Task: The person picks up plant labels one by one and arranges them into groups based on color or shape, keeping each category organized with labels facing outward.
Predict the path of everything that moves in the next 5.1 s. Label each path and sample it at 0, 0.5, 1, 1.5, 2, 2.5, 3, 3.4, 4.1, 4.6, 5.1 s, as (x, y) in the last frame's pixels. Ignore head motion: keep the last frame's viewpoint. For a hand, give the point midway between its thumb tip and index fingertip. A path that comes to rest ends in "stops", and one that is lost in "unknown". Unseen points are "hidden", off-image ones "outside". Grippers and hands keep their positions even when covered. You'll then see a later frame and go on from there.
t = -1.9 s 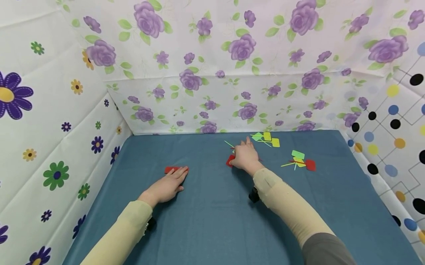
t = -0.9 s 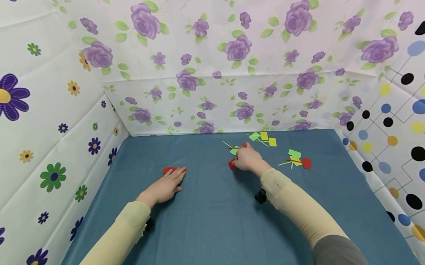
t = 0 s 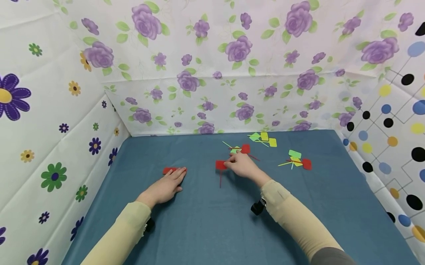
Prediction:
red plant label: (221, 166) (213, 166) (208, 166) (206, 166) (201, 166) (198, 168) (196, 171) (193, 171) stops
right hand: (223, 166) (215, 164) (211, 166) (209, 165) (203, 165) (201, 167) (200, 170) stops

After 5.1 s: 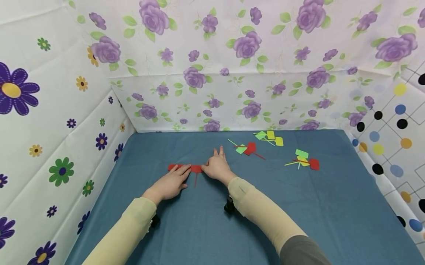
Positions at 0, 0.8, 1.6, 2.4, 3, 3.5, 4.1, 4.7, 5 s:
left hand: (188, 176) (188, 171) (189, 167) (196, 170) (200, 173) (200, 174) (200, 177) unknown
right hand: (202, 168) (205, 168) (206, 165) (213, 165) (219, 167) (219, 166) (220, 167) (234, 166) (246, 164)

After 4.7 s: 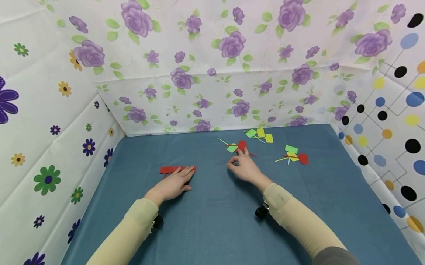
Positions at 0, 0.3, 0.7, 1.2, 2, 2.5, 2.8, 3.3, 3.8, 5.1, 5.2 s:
right hand: (225, 165) (237, 162) (246, 159) (243, 149) (240, 148) (240, 149) (240, 148) (240, 149) (241, 145) stops

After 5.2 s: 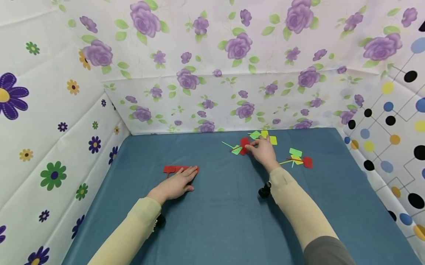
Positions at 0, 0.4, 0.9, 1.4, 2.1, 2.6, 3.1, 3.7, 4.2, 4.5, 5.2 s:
red plant label: (245, 142) (241, 142) (237, 143) (228, 150) (219, 158) (213, 163) (208, 169) (206, 169) stops
right hand: (245, 147) (242, 146) (238, 145) (231, 150) (222, 156) (216, 161) (209, 164) stops

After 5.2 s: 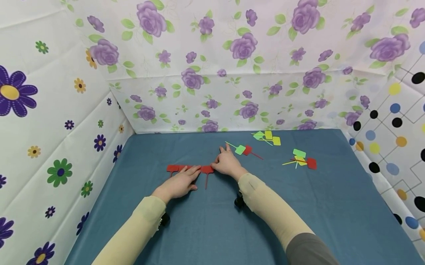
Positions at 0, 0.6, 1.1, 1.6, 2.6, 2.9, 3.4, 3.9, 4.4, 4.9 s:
right hand: (212, 166) (212, 166) (212, 166) (213, 166) (214, 164) (214, 163) (213, 163) (214, 161) (222, 161) (233, 159)

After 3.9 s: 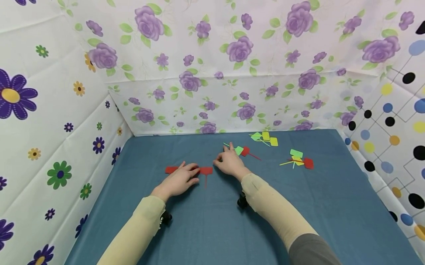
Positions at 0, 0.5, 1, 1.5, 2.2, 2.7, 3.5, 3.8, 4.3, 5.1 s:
left hand: (198, 173) (201, 173) (205, 173) (210, 174) unknown
right hand: (213, 162) (220, 162) (231, 160) (238, 160) (241, 159) (241, 159) (240, 159) (242, 157) (243, 149) (241, 148)

